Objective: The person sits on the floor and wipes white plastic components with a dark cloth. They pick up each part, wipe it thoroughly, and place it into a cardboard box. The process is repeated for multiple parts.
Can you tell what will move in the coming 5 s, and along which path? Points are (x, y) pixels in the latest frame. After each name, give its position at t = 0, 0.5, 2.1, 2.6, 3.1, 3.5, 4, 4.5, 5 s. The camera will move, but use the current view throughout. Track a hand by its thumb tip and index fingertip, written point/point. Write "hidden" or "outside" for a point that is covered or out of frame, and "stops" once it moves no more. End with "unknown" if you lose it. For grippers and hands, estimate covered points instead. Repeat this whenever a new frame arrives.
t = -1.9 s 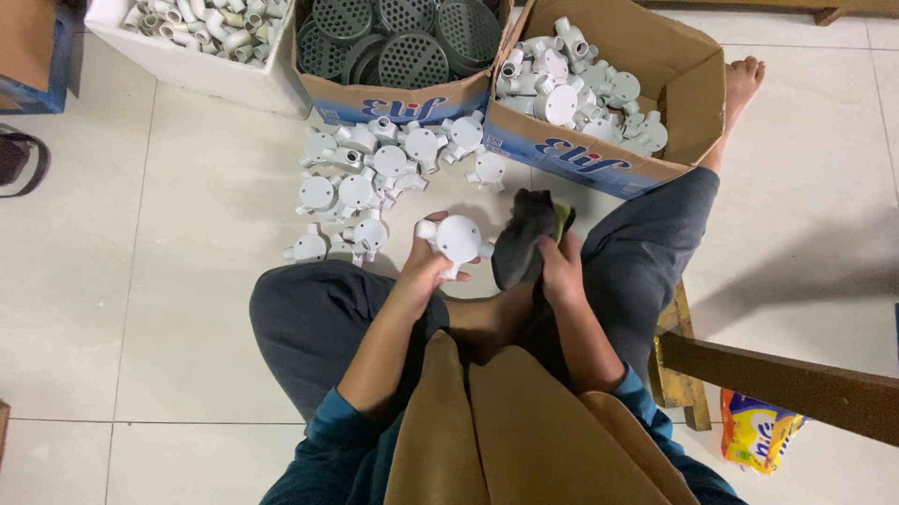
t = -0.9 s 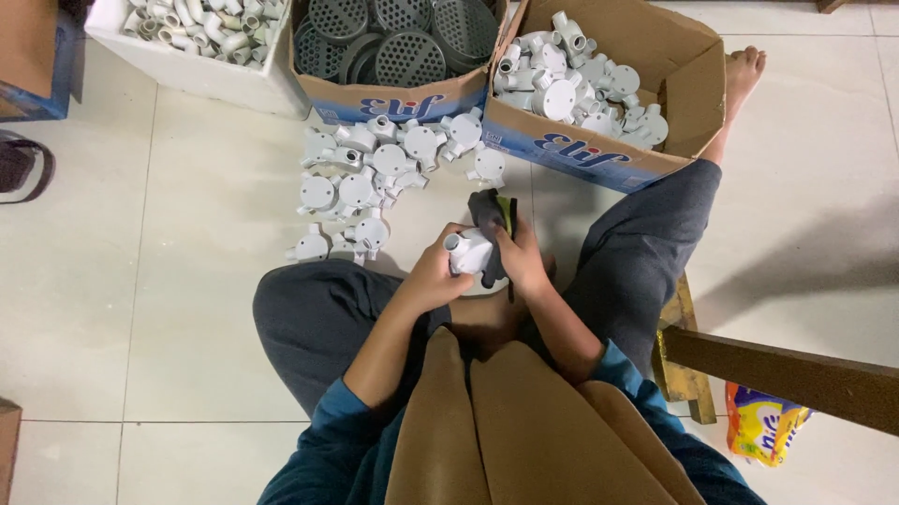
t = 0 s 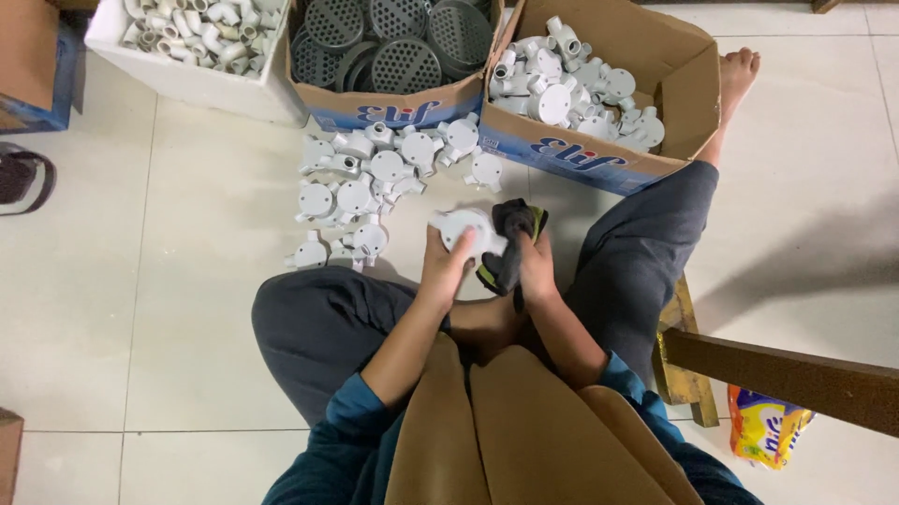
white round plastic junction box: (466, 233) (524, 107) (573, 90) stops
white round plastic junction box: (316, 201) (316, 201) (316, 201) (316, 201) (316, 201) (316, 201) (316, 201) (319, 167) (347, 179)
white round plastic junction box: (309, 254) (309, 254) (309, 254) (309, 254) (375, 237) (393, 242) stops
white round plastic junction box: (369, 240) (369, 240) (369, 240) (369, 240) (432, 226) (493, 190) stops
white round plastic junction box: (354, 198) (354, 198) (354, 198) (354, 198) (354, 198) (370, 204) (383, 209) stops
white round plastic junction box: hidden hidden hidden hidden (379, 193) (416, 167) stops
white round plastic junction box: hidden hidden hidden hidden (367, 192) (369, 193) (416, 205) (423, 200) (423, 200)
left hand: (473, 226)/(449, 216) (526, 114)/(507, 118) (532, 162)/(549, 128) (393, 260)/(339, 210) (447, 266)/(419, 223) (370, 191)/(332, 171) (410, 221)/(376, 192) (333, 197)/(292, 165) (353, 218)/(318, 196)
right hand: (519, 238)/(516, 224) (535, 230)/(528, 228) (523, 245)/(515, 238) (546, 221)/(521, 220) (536, 222)/(517, 224) (532, 218)/(511, 219) (526, 225)/(513, 228) stops

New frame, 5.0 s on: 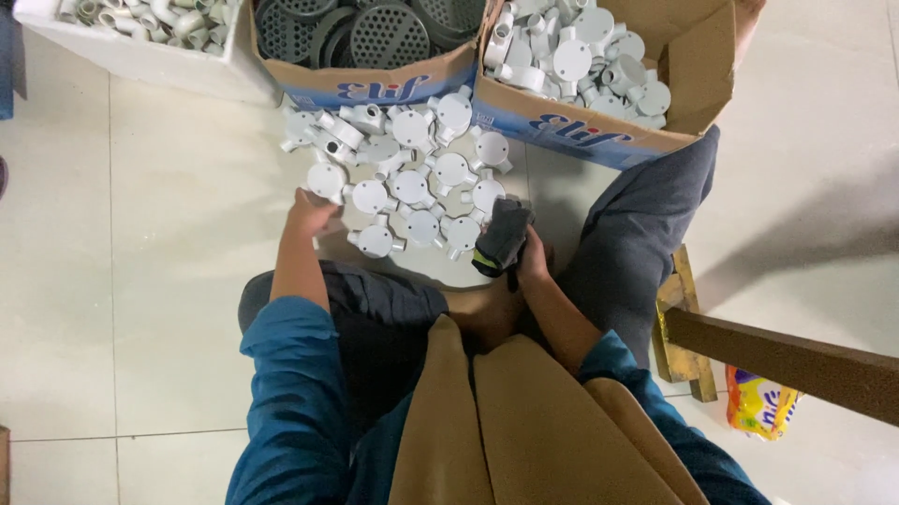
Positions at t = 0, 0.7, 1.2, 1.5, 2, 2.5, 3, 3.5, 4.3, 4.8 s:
dark cloth with green trim: (501, 236) (510, 231) (503, 228) (474, 234) (495, 225) (509, 224) (501, 233) (496, 254) (485, 227) (504, 230)
white round plastic junction box: (326, 180) (331, 177) (429, 230) (454, 261) (466, 249) (463, 238) (466, 241) (465, 235) (465, 242) (457, 233)
white round plastic junction box: (369, 196) (380, 192) (398, 195) stops
white round plastic junction box: (451, 170) (458, 167) (478, 171) stops
white round plastic junction box: (410, 187) (423, 188) (433, 188) (443, 189) stops
left hand: (336, 208)/(296, 185) (326, 186)/(314, 188) (400, 201)/(406, 195) (429, 218)/(441, 204) (446, 232)/(436, 204) (462, 235)/(447, 211) (474, 251)/(465, 224) (457, 225)/(446, 215) (458, 237)/(441, 219) (450, 223)/(440, 202)
right hand: (520, 213)/(504, 213) (530, 212)/(515, 206) (521, 210)/(513, 203) (460, 232)/(483, 198) (497, 217)/(516, 203) (517, 218)/(520, 206) (494, 215)/(499, 209) (480, 233)/(491, 224) (470, 215)/(490, 193) (511, 212)/(509, 205)

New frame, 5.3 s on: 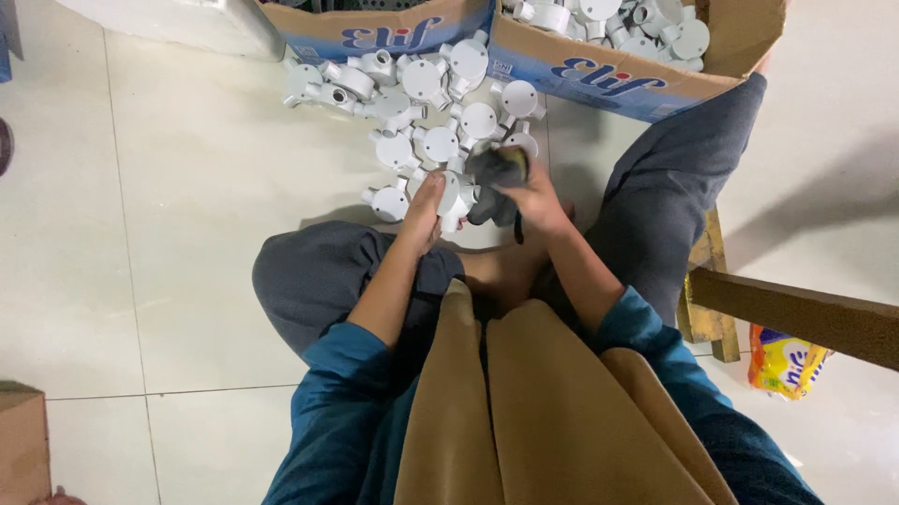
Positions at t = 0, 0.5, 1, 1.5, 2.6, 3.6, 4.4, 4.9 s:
dark cloth with green trim: (494, 180) (494, 171) (482, 178) (497, 191) (482, 201) (499, 177) (483, 192) (480, 193)
white round plastic junction box: (452, 196) (464, 208) (460, 208) (461, 204) (442, 185) (463, 195) (442, 182) (447, 178)
left hand: (441, 174)/(453, 173) (455, 185)/(467, 184) (482, 215)/(461, 179) (473, 201)/(467, 187) (429, 171)/(433, 164) (466, 203)/(454, 178) (440, 181)/(440, 169) (442, 177)/(450, 171)
right hand: (481, 181)/(487, 154) (482, 167)/(492, 149) (469, 193)/(479, 156) (479, 178)/(489, 167) (474, 207)/(473, 184) (491, 169)/(495, 152) (470, 192)/(475, 179) (477, 195)/(472, 181)

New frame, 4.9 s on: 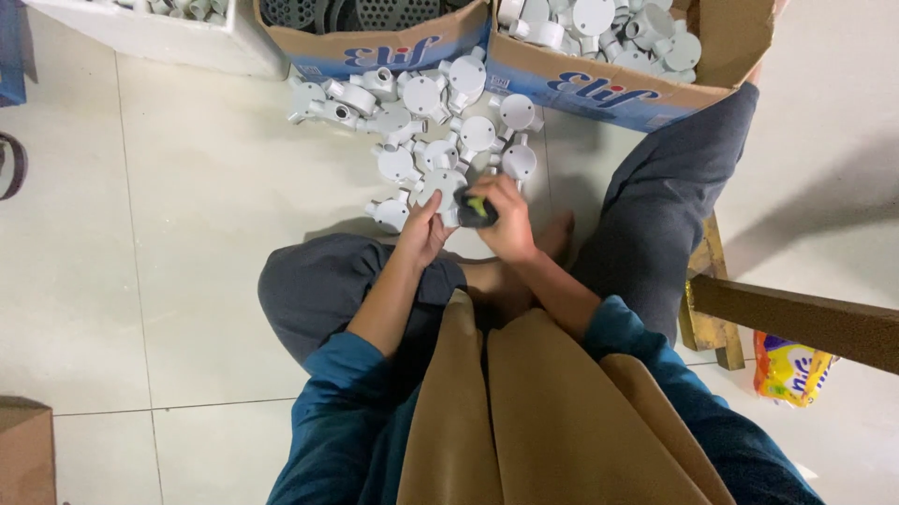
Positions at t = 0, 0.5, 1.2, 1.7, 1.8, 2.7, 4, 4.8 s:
dark cloth with green trim: (475, 206) (473, 200) (466, 208) (486, 205) (466, 215) (486, 178) (573, 123) (458, 220)
white round plastic junction box: (444, 192) (438, 197) (451, 210) (450, 200) (440, 200) (459, 208) outside outside
white round plastic junction box: (391, 213) (391, 213) (391, 213) (391, 213) (391, 213) (391, 213) (410, 218) (426, 220)
left hand: (439, 191)/(446, 185) (440, 186)/(438, 175) (441, 191)/(463, 185) (427, 178)/(435, 161) (418, 176)/(428, 164) (436, 184)/(462, 180) (421, 231)/(404, 205) (446, 218)/(417, 203)
right hand: (472, 208)/(466, 195) (470, 207)/(466, 176) (461, 210)/(457, 187) (477, 196)/(480, 183) (455, 215)/(463, 193) (473, 180)/(480, 161) (605, 85)/(587, 76) (452, 213)/(465, 177)

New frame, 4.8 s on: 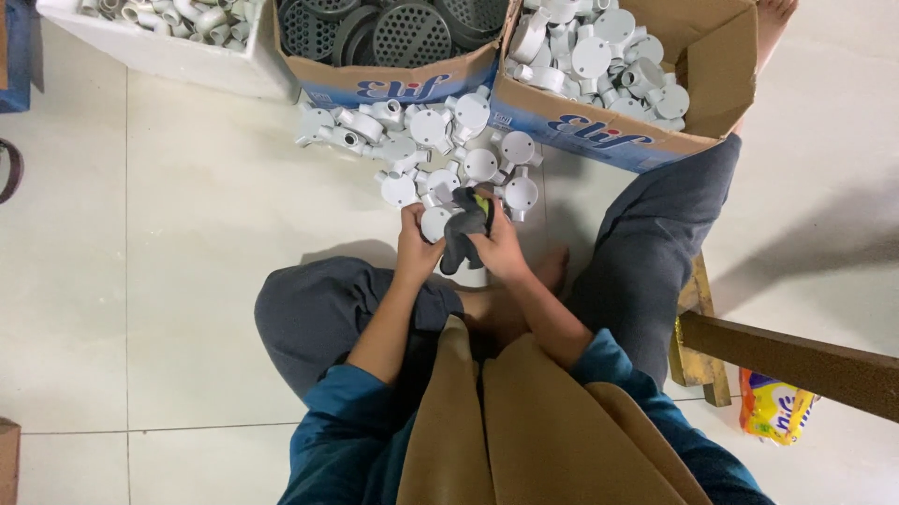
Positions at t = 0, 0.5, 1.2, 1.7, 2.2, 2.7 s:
dark cloth with green trim: (466, 227) (482, 228) (475, 237) (533, 189) (451, 225) (465, 223)
white round plastic junction box: (437, 224) (445, 226) (435, 235) (451, 226) (434, 231) (447, 244)
left hand: (453, 226)/(426, 211) (452, 233)/(438, 214) (430, 211)/(431, 207) (450, 232)/(435, 205) (421, 211)/(429, 201) (436, 217)/(447, 210)
right hand: (462, 220)/(475, 186) (476, 206)/(493, 186) (468, 228)/(474, 209) (531, 182)/(548, 156) (440, 252)/(433, 214) (448, 230)/(449, 208)

